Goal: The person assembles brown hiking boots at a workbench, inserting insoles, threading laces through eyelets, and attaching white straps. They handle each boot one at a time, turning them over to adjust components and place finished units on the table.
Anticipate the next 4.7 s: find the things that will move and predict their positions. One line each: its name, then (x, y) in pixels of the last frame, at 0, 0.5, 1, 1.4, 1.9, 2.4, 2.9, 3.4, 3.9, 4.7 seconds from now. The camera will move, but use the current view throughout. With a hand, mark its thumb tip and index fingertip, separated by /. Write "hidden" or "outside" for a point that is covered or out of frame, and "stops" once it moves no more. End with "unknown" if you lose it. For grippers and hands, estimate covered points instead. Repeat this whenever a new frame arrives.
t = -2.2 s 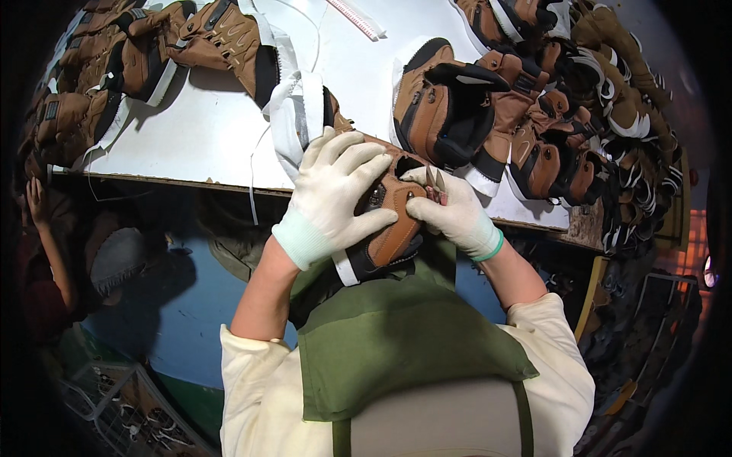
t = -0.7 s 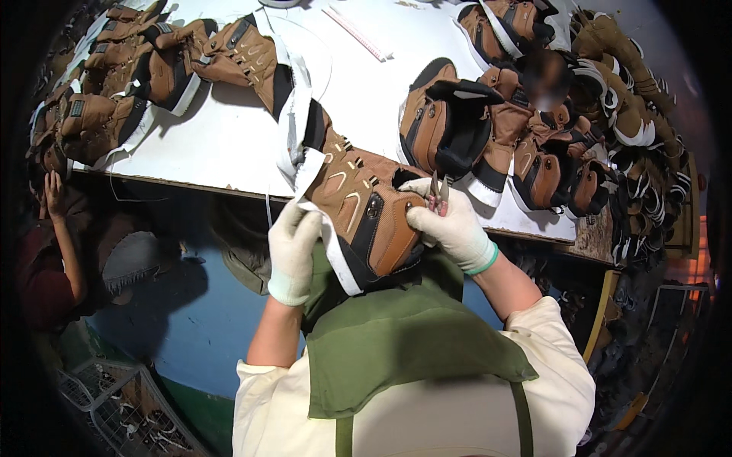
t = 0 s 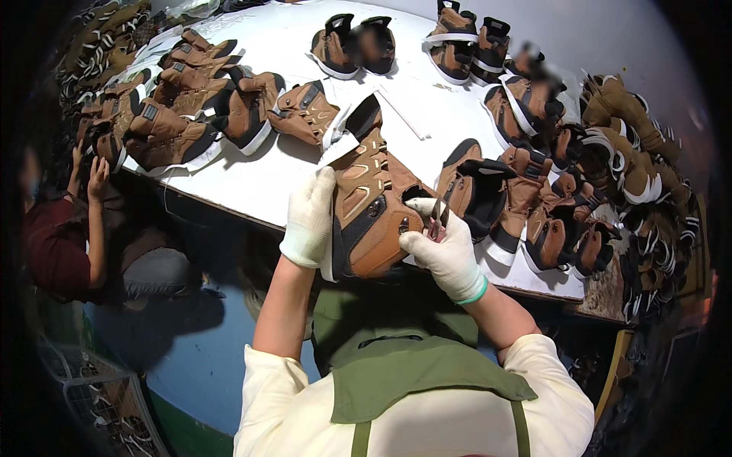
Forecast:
brown boot upper with loose white edging: (372, 200) (314, 189) (307, 189) (285, 175) (285, 183) (284, 191) (294, 189) (299, 197) (300, 192) (290, 198)
small red thread snips: (438, 223) (386, 209) (360, 207) (312, 212) (309, 211) (312, 207) (334, 201) hidden hidden hidden
left hand: (327, 168)/(346, 168) (267, 152)/(302, 147) (263, 157)/(292, 150) (240, 160)/(272, 152) (243, 165)/(274, 160) (249, 167)/(277, 161) (256, 167)/(287, 159) (254, 166)/(281, 162) (259, 165)/(283, 163) (253, 169)/(271, 163)
right hand: (400, 234)/(404, 207) (344, 225)/(354, 186) (322, 226)/(329, 193) (285, 232)/(291, 189) (281, 228)/(286, 190) (288, 223)/(294, 189) (301, 218)/(307, 194) (421, 198)/(429, 165) (512, 206)/(509, 187) (500, 235)/(506, 223)

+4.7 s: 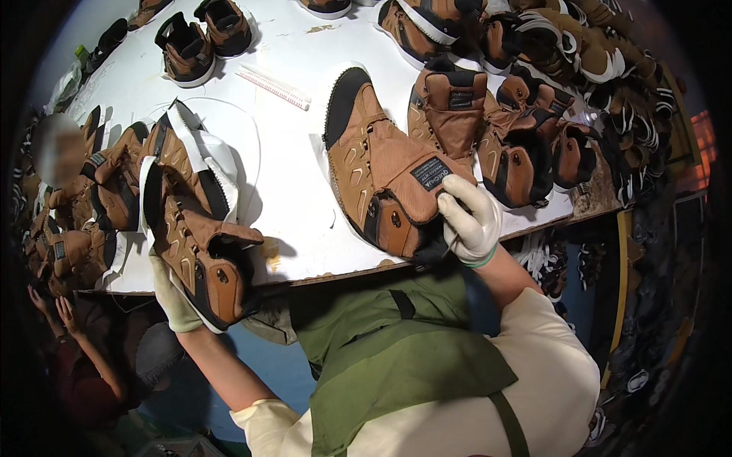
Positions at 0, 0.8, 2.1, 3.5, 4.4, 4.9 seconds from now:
brown boot upper with loose white edging: (200, 254) (200, 246) (223, 236) (208, 243) (212, 245) (204, 261)
brown boot upper with black toe: (387, 171) (382, 178) (393, 169) (401, 176) (407, 206) (399, 210)
left hand: (152, 254)/(167, 229) (153, 252)/(169, 226) (162, 243)/(182, 220) (155, 246)/(177, 223) (159, 248)/(176, 227) (287, 278)/(290, 244)
right hand: (440, 205)/(440, 198) (439, 214)/(438, 208) (457, 174)/(449, 160) (474, 205)/(465, 186) (484, 193)/(471, 168) (474, 199)/(460, 177)

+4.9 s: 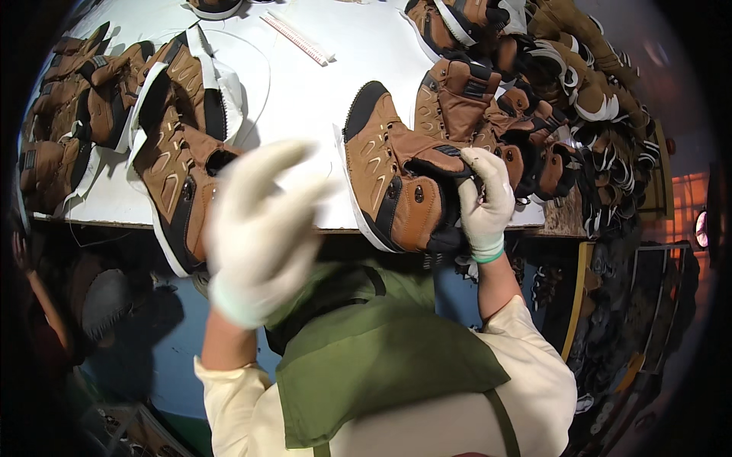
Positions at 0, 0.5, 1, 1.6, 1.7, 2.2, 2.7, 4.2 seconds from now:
brown boot upper with black toe: (398, 175) (410, 194) (404, 196) (395, 224) (396, 225) (390, 224) (387, 226) (381, 224)
small red thread snips: hidden hidden (453, 214) (481, 218) (482, 219) (476, 219) (473, 220) (469, 219)
left hand: (290, 205)/(314, 159) (403, 177)/(425, 138) (406, 182)/(417, 155) (427, 191)/(421, 177) (428, 190)/(422, 177) (416, 180)/(416, 171) (408, 206)/(412, 173) (405, 175)/(408, 173)
right hand: (472, 177)/(466, 152) (447, 215)/(469, 211) (418, 228)/(428, 196) (439, 253)/(435, 204) (439, 254)/(435, 204) (435, 253)/(431, 202) (433, 258)/(427, 204) (429, 255)/(422, 208)

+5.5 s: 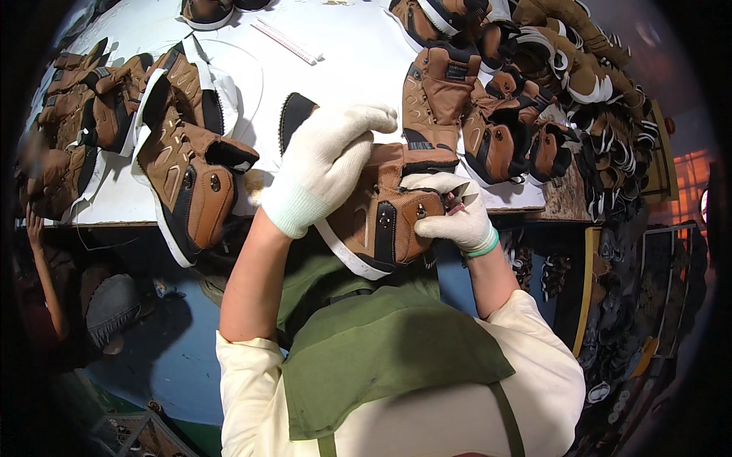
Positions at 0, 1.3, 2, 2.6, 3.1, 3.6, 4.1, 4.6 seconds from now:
brown boot upper with loose white edging: (189, 174) (179, 169) (188, 154) (192, 172) (195, 169) (179, 172) (206, 170) (207, 185)
brown boot upper with black toe: (372, 200) (351, 147) (345, 139) (332, 139) (325, 148) (338, 145) (339, 141) (330, 146)
small red thread snips: (459, 200) (443, 169) (427, 170) (417, 169) (406, 167) (394, 172) (376, 167) (374, 175)
left hand: (365, 139)/(385, 127) (192, 189)/(148, 173) (196, 162)/(145, 144) (175, 196)/(151, 191) (174, 185)/(153, 172) (139, 189)/(148, 178) (158, 186)/(169, 172) (158, 198)/(164, 183)
right hand: (415, 234)/(407, 188) (396, 190)/(394, 148) (382, 187)/(383, 145) (372, 188)/(372, 144) (366, 187)/(365, 149) (365, 189)/(368, 145) (355, 188)/(361, 147) (350, 190)/(361, 167)

